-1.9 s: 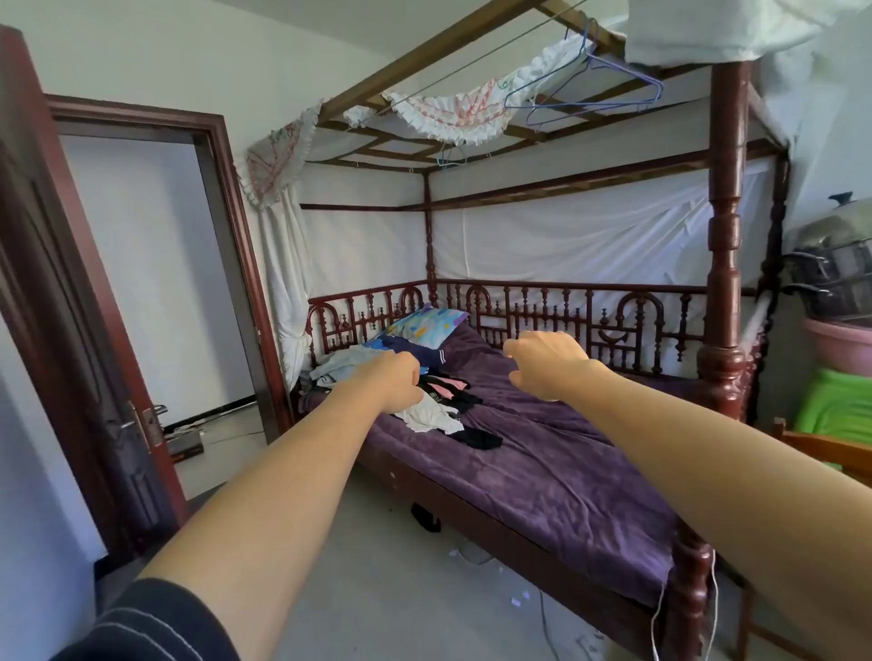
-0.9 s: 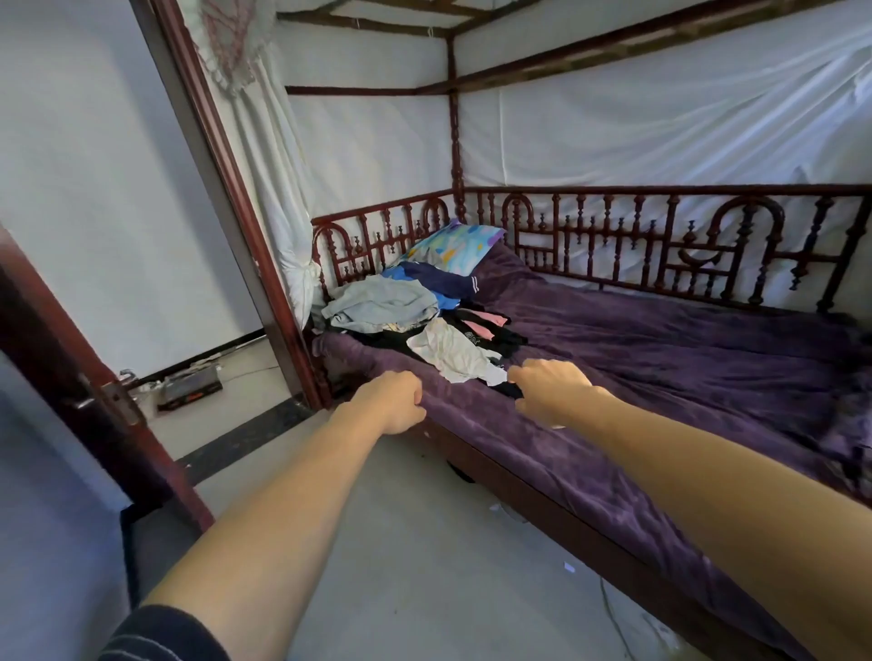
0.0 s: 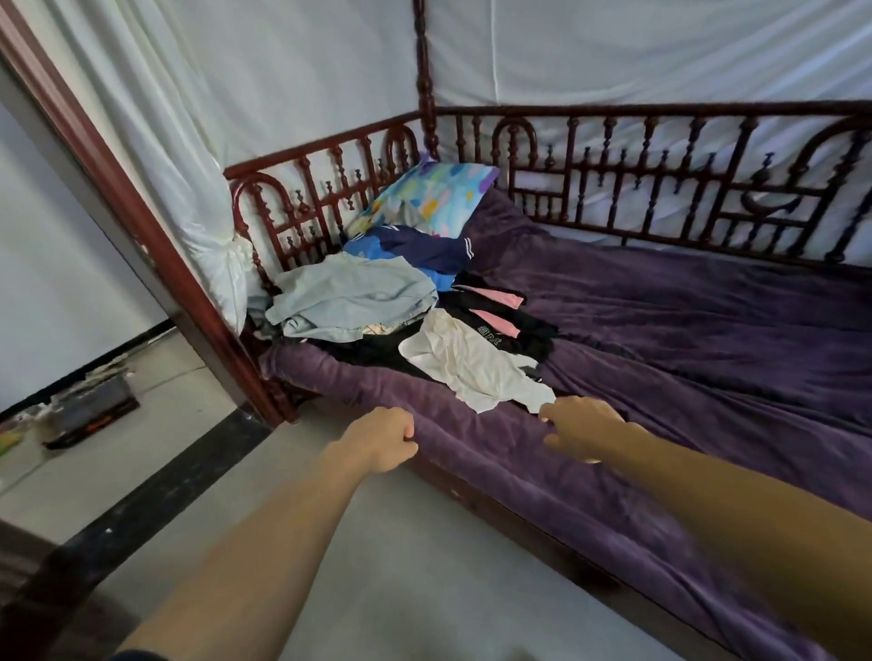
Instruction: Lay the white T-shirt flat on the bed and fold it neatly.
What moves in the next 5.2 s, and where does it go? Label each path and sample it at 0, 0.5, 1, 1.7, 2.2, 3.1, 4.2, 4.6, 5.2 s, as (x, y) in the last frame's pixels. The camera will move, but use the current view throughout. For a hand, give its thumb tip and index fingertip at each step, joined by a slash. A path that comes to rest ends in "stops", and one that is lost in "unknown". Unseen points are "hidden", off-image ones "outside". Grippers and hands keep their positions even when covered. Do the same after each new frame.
white T-shirt with black letter print: (473, 363) (473, 363) (473, 363) (461, 360) (466, 284) (473, 215) (761, 508) (734, 504) (716, 523)
left hand: (413, 443)/(410, 435) (413, 354)/(410, 354) (426, 318)/(426, 320) (441, 309)/(450, 312) (458, 216)/(447, 219) (490, 97)/(479, 121) outside (701, 394)/(704, 396) (619, 399)/(617, 404)
right hand: (545, 433)/(540, 416) (501, 357)/(503, 350) (468, 348)/(472, 349) (485, 351)/(487, 353) (514, 246)/(516, 256) (480, 145)/(497, 157) outside outside (784, 430)/(780, 428)

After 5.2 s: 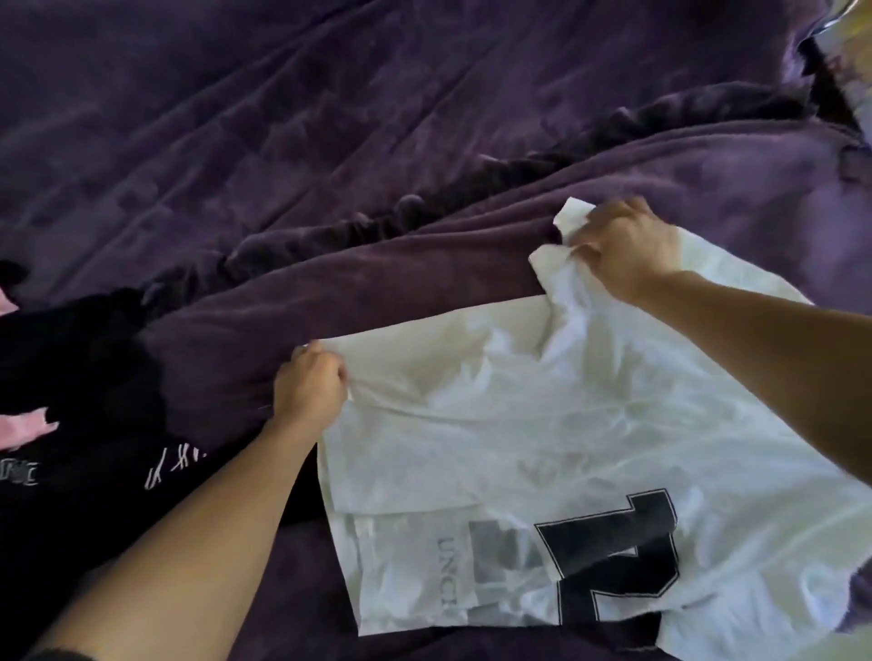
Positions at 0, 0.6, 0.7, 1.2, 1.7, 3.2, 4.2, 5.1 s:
white T-shirt with black letter print: (572, 457) (567, 398) (558, 392) (565, 407) (591, 452) (513, 333) (559, 323) (528, 348)
left hand: (337, 371)/(342, 374) (369, 346)/(364, 321) (419, 411)/(414, 388) (411, 605)/(382, 605) outside (430, 385)/(430, 357) (528, 253)/(537, 243) (568, 339)/(613, 288)
right hand: (579, 245)/(568, 236) (656, 222)/(682, 165) (694, 296)/(730, 244) (743, 559)/(772, 563) (806, 627)/(812, 633) (602, 184)/(579, 158) (685, 328)/(675, 325) (732, 234)/(719, 240)

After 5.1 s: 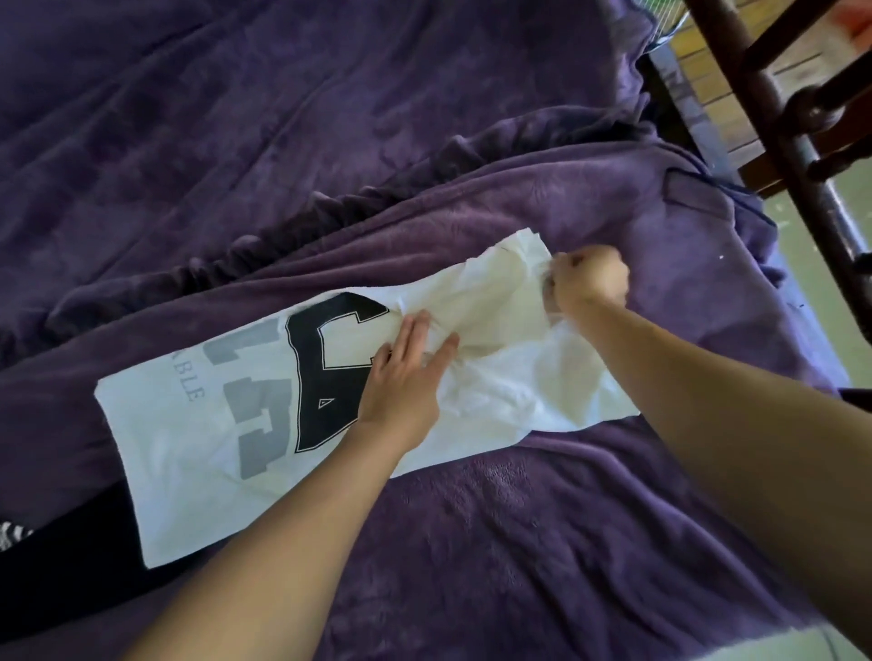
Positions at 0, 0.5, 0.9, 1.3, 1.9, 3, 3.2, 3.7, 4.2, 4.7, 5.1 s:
white T-shirt with black letter print: (368, 395) (353, 402) (235, 431) (249, 425) (261, 413) (335, 385) (339, 383) (335, 404) (778, 455) (772, 417) (776, 413)
left hand: (410, 383)/(452, 326) (364, 393)/(380, 343) (159, 509)/(163, 469) (279, 452)/(274, 417) (161, 452)/(125, 471) (343, 435)/(307, 397) (344, 432)/(306, 393) (281, 364)/(274, 317) (634, 380)/(646, 314) (670, 409)/(666, 361) (610, 542)/(591, 517)
right hand: (567, 264)/(561, 269) (515, 292)/(520, 288) (246, 406)/(277, 354) (356, 303)/(381, 256) (285, 431)/(270, 376) (337, 340)/(316, 301) (341, 328)/(336, 282) (411, 396)/(403, 360) (849, 422)/(837, 388) (748, 459)/(757, 402) (715, 513)/(707, 467)

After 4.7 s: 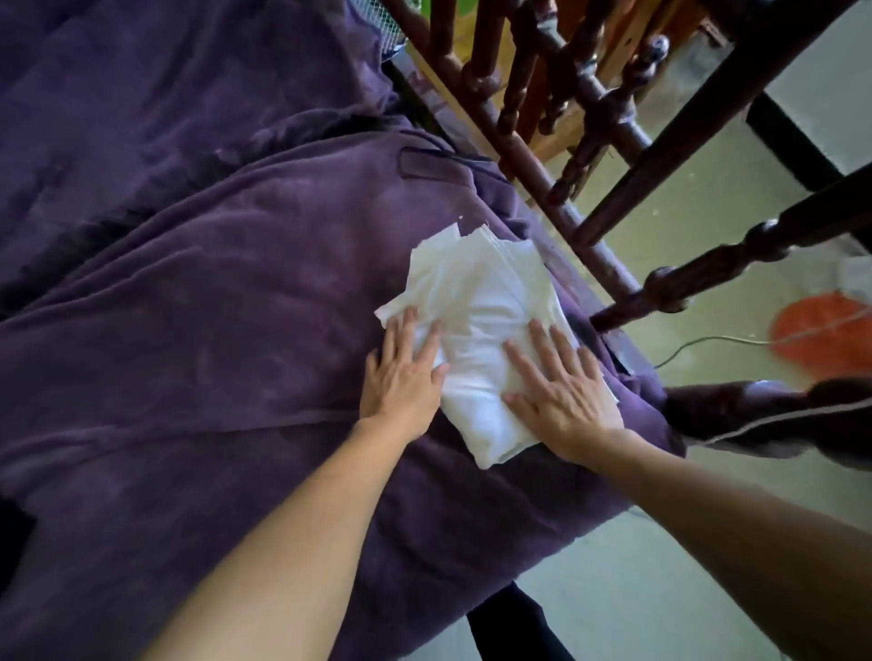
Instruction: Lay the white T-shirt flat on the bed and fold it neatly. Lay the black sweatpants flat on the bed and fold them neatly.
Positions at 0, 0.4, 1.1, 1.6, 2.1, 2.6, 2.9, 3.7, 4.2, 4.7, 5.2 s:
left hand: (442, 360)/(433, 317) (360, 490)/(356, 473) outside outside outside outside outside unknown
right hand: (508, 389)/(511, 336) (461, 441)/(459, 402) outside outside outside outside outside unknown

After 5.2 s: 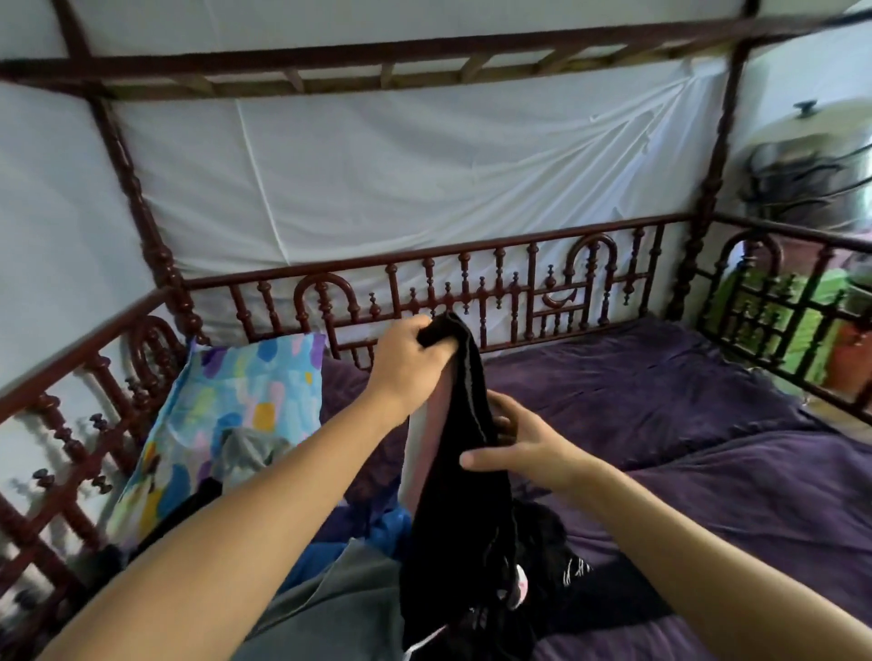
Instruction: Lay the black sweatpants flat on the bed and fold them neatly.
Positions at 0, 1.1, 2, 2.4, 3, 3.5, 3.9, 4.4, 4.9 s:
black sweatpants with pink side stripes: (456, 484) (641, 401) (787, 512) (741, 511) (644, 517) (633, 520) (636, 499) (662, 526) (711, 531)
left hand: (454, 338)/(443, 356) (562, 233)/(567, 236) (792, 449)/(781, 433) (654, 509)/(646, 507) (500, 509)/(485, 513) (512, 500)/(507, 494) (500, 491)/(490, 474) (604, 602)/(598, 588) (620, 642)/(615, 614)
right hand: (464, 459)/(467, 405) (807, 309)/(783, 304) outside (776, 495)/(761, 484) (660, 544)/(645, 519) (634, 537)/(630, 531) (632, 523)/(624, 508) (686, 585)/(681, 579) outside/(773, 648)

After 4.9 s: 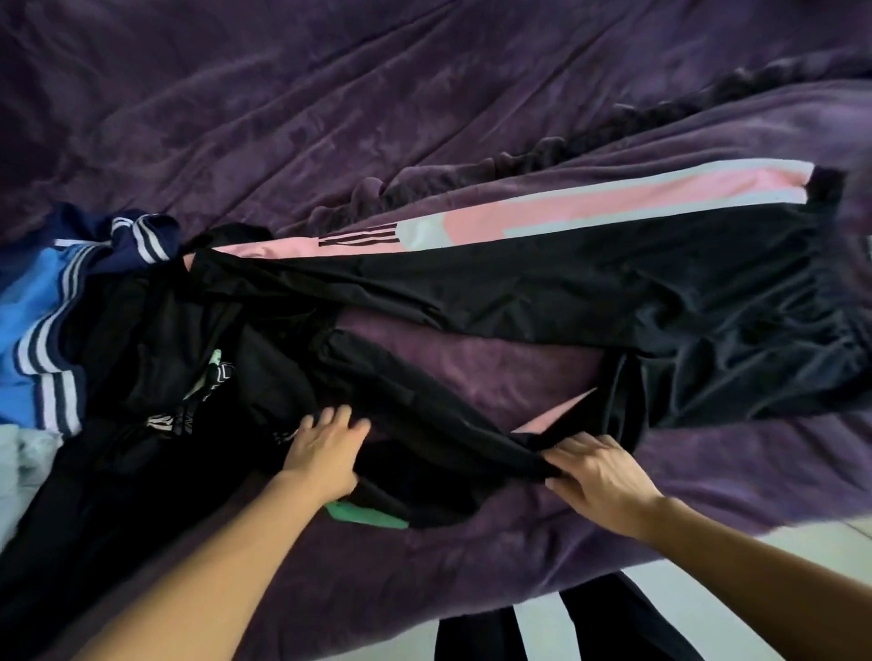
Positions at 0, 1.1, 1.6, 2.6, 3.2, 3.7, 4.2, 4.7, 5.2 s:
black sweatpants with pink side stripes: (559, 307) (553, 326) (580, 329) (560, 271) (444, 274) (412, 283) (377, 278) (410, 284) (424, 276)
left hand: (350, 465)/(366, 420) (521, 437)/(521, 418) (539, 467)/(540, 442) (379, 418)/(359, 370) (191, 225)/(178, 234) (207, 308)/(195, 308) (178, 330)/(169, 301) (226, 295)/(202, 280) (208, 277)/(182, 241)
right hand: (555, 491)/(551, 470) (737, 445)/(731, 385) outside (603, 314)/(598, 297) (422, 290)/(424, 285) (346, 345)/(340, 337) (239, 256)/(239, 255) (353, 327)/(349, 302) (421, 293)/(439, 255)

